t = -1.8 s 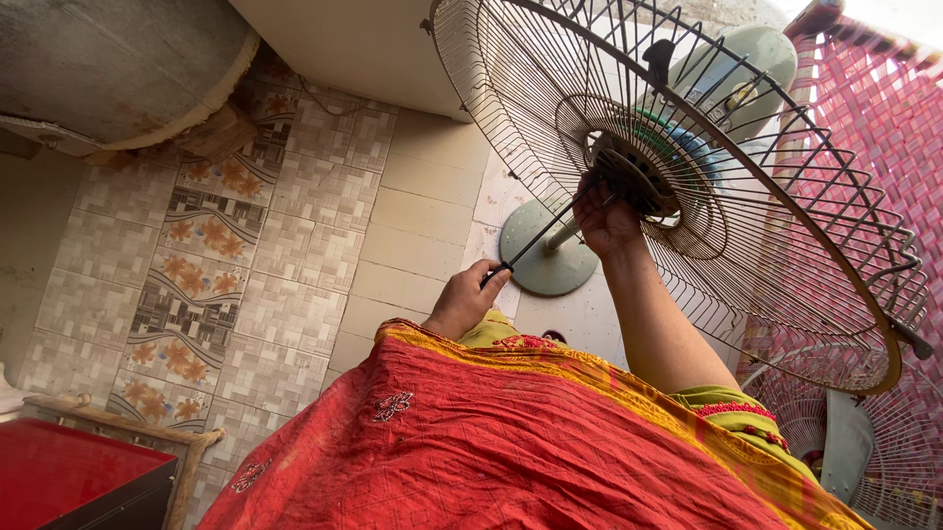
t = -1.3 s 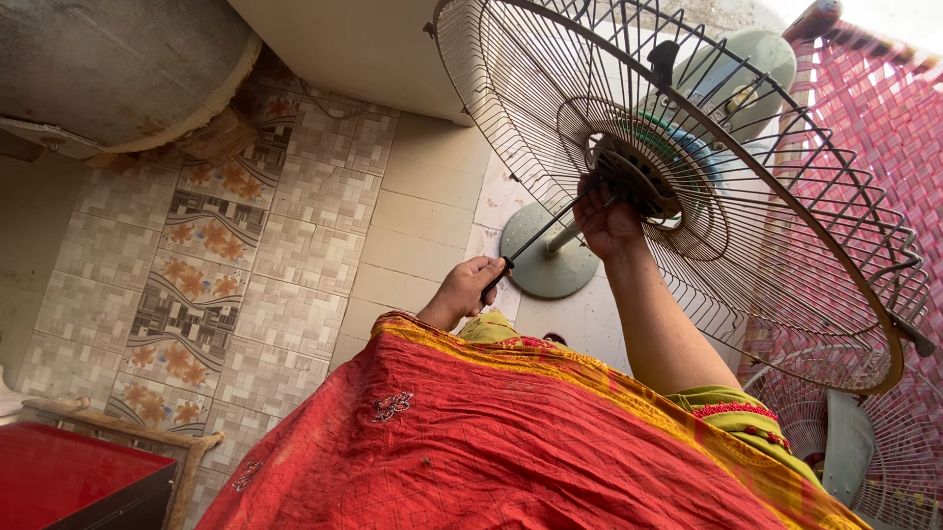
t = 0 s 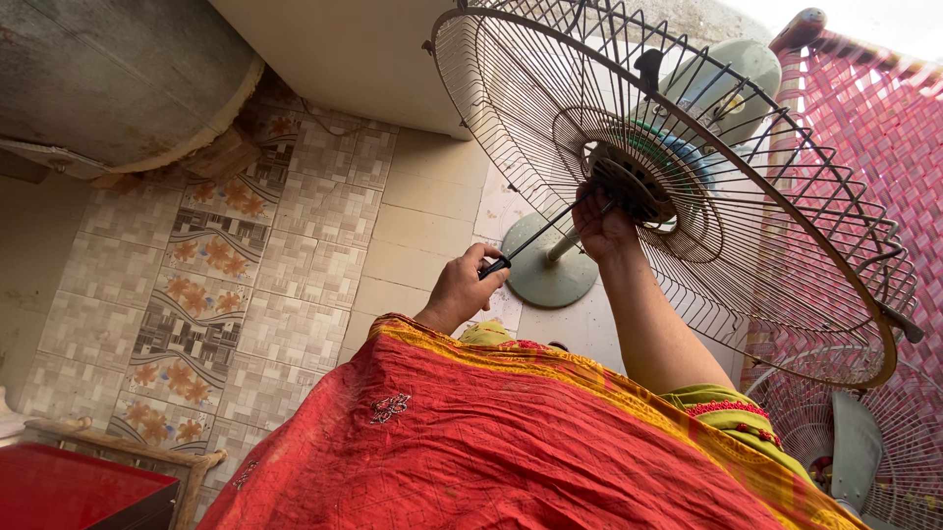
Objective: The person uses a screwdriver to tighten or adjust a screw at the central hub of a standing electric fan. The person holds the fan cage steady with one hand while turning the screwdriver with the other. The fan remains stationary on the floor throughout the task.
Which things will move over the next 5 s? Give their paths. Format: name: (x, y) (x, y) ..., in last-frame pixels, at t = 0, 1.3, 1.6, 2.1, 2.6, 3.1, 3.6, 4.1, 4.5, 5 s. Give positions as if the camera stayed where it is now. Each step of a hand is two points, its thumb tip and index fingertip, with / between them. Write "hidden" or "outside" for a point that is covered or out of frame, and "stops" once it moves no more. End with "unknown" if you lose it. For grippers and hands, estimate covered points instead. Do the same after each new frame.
left hand: (504, 273)/(497, 258) (509, 274)/(508, 258) (506, 265)/(509, 255) (509, 282)/(504, 245) (504, 263)/(501, 248) (495, 250)/(501, 248) (499, 276)/(495, 245) (502, 262)/(504, 254) (498, 256)/(506, 258) (498, 275)/(494, 247)

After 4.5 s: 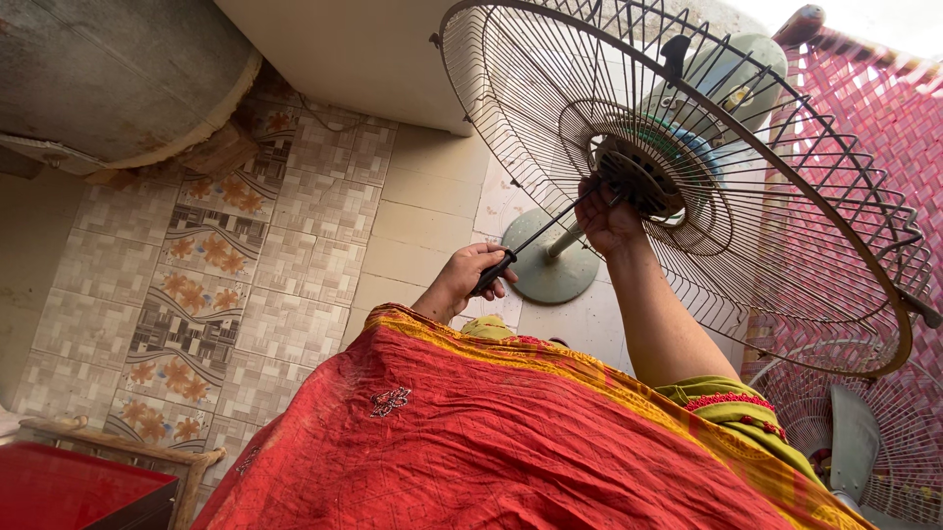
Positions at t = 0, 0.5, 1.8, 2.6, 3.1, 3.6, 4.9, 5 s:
long black-handled screwdriver: (532, 238) (531, 233) (532, 232) (534, 234) (534, 233) (531, 234) (501, 210) (489, 174)
left hand: (499, 252)/(508, 254) (500, 271)/(496, 243) (505, 270)/(498, 243) (500, 251)/(510, 250) (507, 271)/(497, 244) (497, 251)/(505, 258) (457, 264)/(446, 260) (464, 247)/(441, 251)

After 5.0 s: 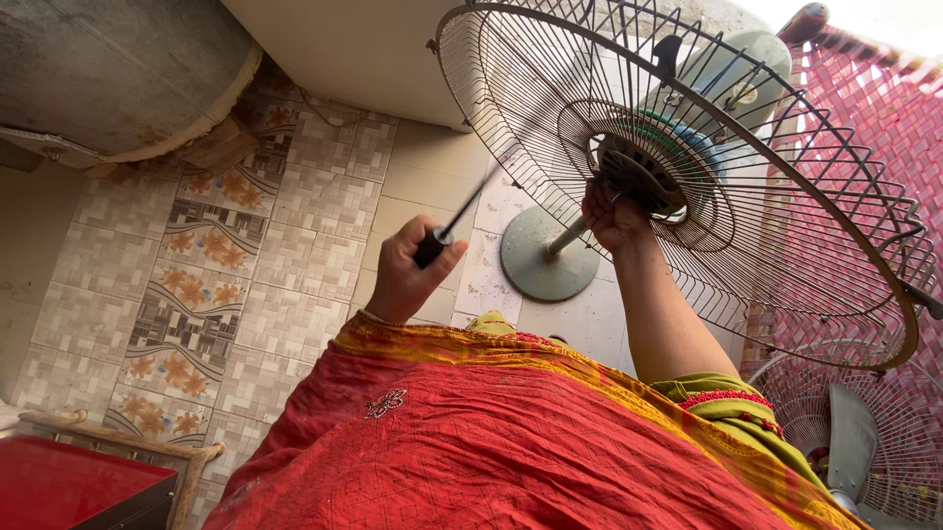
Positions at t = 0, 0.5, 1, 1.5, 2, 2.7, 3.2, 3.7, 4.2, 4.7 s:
long black-handled screwdriver: (491, 174) (482, 158) (525, 97) (531, 103) (527, 99) (507, 91) (506, 96) (492, 99) (471, 100) (477, 112)
round wire fan cage: (648, 174) (648, 174) (639, 183) (634, 181) (634, 179) (631, 183) stops
left hand: (465, 246)/(443, 251) (564, 216)/(582, 193) (578, 171)/(592, 134) (581, 169)/(594, 130) (574, 163)/(587, 126) (568, 159)/(576, 123) (566, 157)/(572, 123) (555, 153)/(562, 127) (547, 158)/(549, 130) (537, 181)/(544, 161)
right hand: (608, 179)/(600, 177) (603, 179)/(598, 178) (599, 183)/(590, 187) (593, 188)/(583, 190) (592, 192)/(584, 191) (602, 230)/(592, 222) (648, 241)/(639, 246) (660, 237)/(652, 243) (661, 234)/(651, 238) (661, 228)/(652, 233)

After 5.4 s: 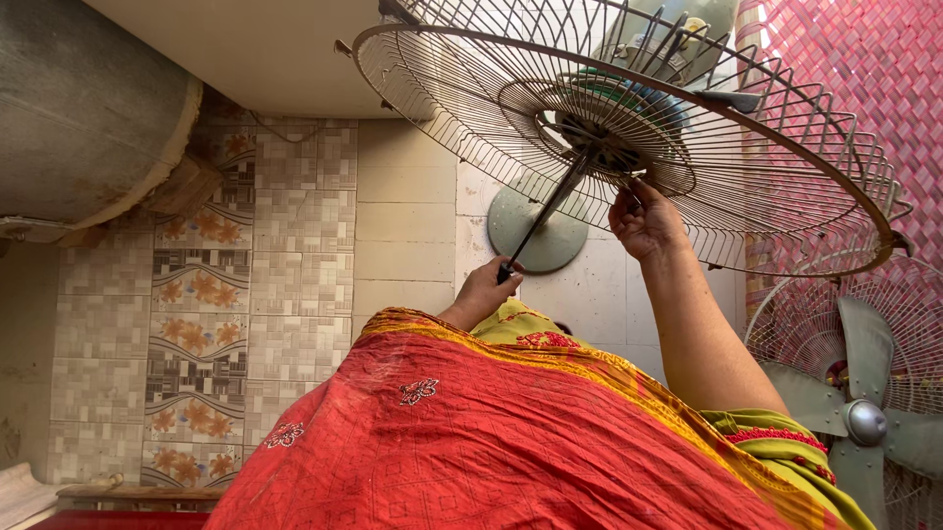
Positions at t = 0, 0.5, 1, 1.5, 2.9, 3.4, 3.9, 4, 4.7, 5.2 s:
long black-handled screwdriver: (541, 216) (561, 244) (562, 250) (561, 252) (564, 249) (567, 248) (569, 247) stops
left hand: (521, 278)/(519, 271) (538, 300)/(533, 292) (545, 303)/(535, 294) (548, 298)/(537, 283) (555, 288)/(548, 278) (558, 286)/(546, 283) (561, 280)/(561, 293) (558, 283)/(552, 289) (563, 291)/(547, 289) (568, 293)/(553, 291)
right hand: (639, 179)/(629, 185) (628, 191)/(615, 196) (619, 183)/(609, 182) (615, 178)/(606, 176) (615, 170)/(608, 171) (615, 174)/(606, 166) (611, 171)/(604, 166) (612, 171)/(605, 166) (620, 170)/(604, 166) (619, 166)/(600, 161)

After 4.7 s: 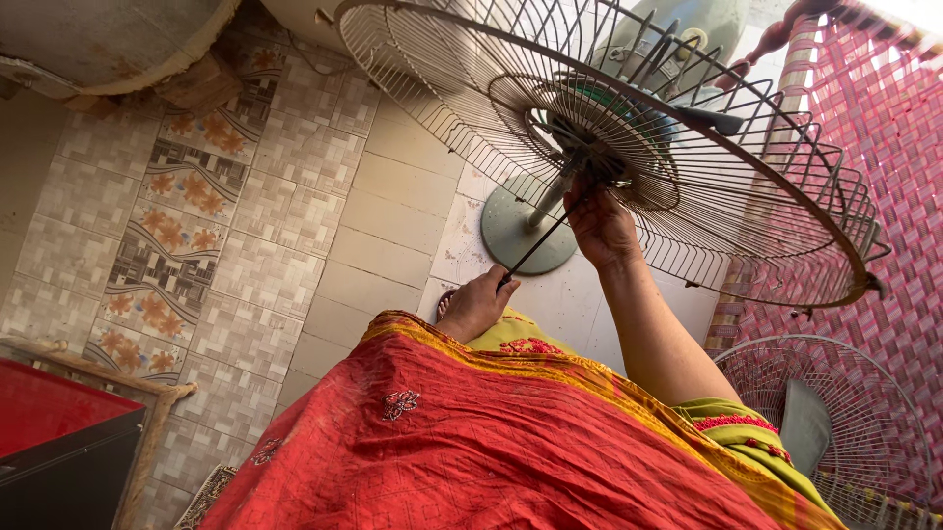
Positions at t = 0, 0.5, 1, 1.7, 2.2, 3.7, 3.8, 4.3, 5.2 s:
left hand: (516, 283)/(504, 277) (519, 286)/(507, 280) (522, 283)/(511, 280) (527, 279)/(520, 290) (527, 281)/(529, 300) (511, 263)/(509, 270) (511, 263)/(509, 271) (508, 258)/(507, 261) (518, 262)/(520, 263)
right hand: (604, 182)/(591, 174) (604, 178)/(589, 168) (615, 177)/(592, 165) (621, 171)/(595, 162) (619, 176)/(597, 164) (626, 172)/(596, 167) (623, 170)/(593, 166) (621, 168)/(591, 164) (605, 174)/(592, 168)

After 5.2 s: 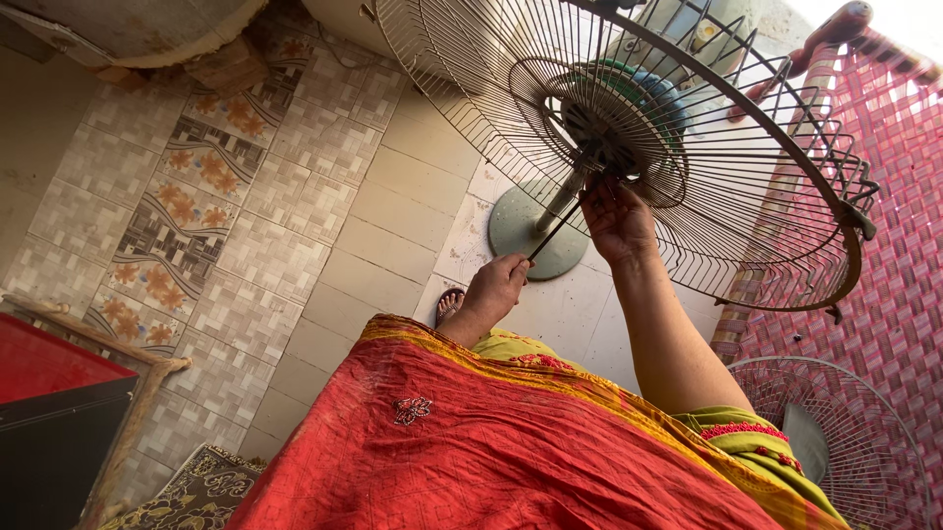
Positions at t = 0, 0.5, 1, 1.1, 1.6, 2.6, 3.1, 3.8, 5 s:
long black-handled screwdriver: (548, 237) (549, 233) (556, 219) (557, 217) (562, 204) (549, 228) (550, 228) (538, 219) (541, 219)
round wire fan cage: (601, 131) (604, 121) (606, 107) (610, 103) (618, 86) (603, 111) (601, 117) (602, 122) (598, 124)
left hand: (528, 263)/(529, 265) (531, 256)/(529, 251) (535, 248)/(539, 246) (537, 244)/(542, 243) (544, 230)/(547, 232) (531, 253)/(534, 256) (532, 257)/(531, 258) (517, 245)/(507, 248) (519, 245)/(512, 245)
right hand: (620, 182)/(607, 175) (614, 173)/(608, 164) (614, 164)/(609, 151) (615, 159)/(610, 146) (619, 146)/(618, 135) (604, 164)/(602, 151) (605, 167)/(602, 156) (614, 167)/(602, 162) (611, 167)/(601, 164)

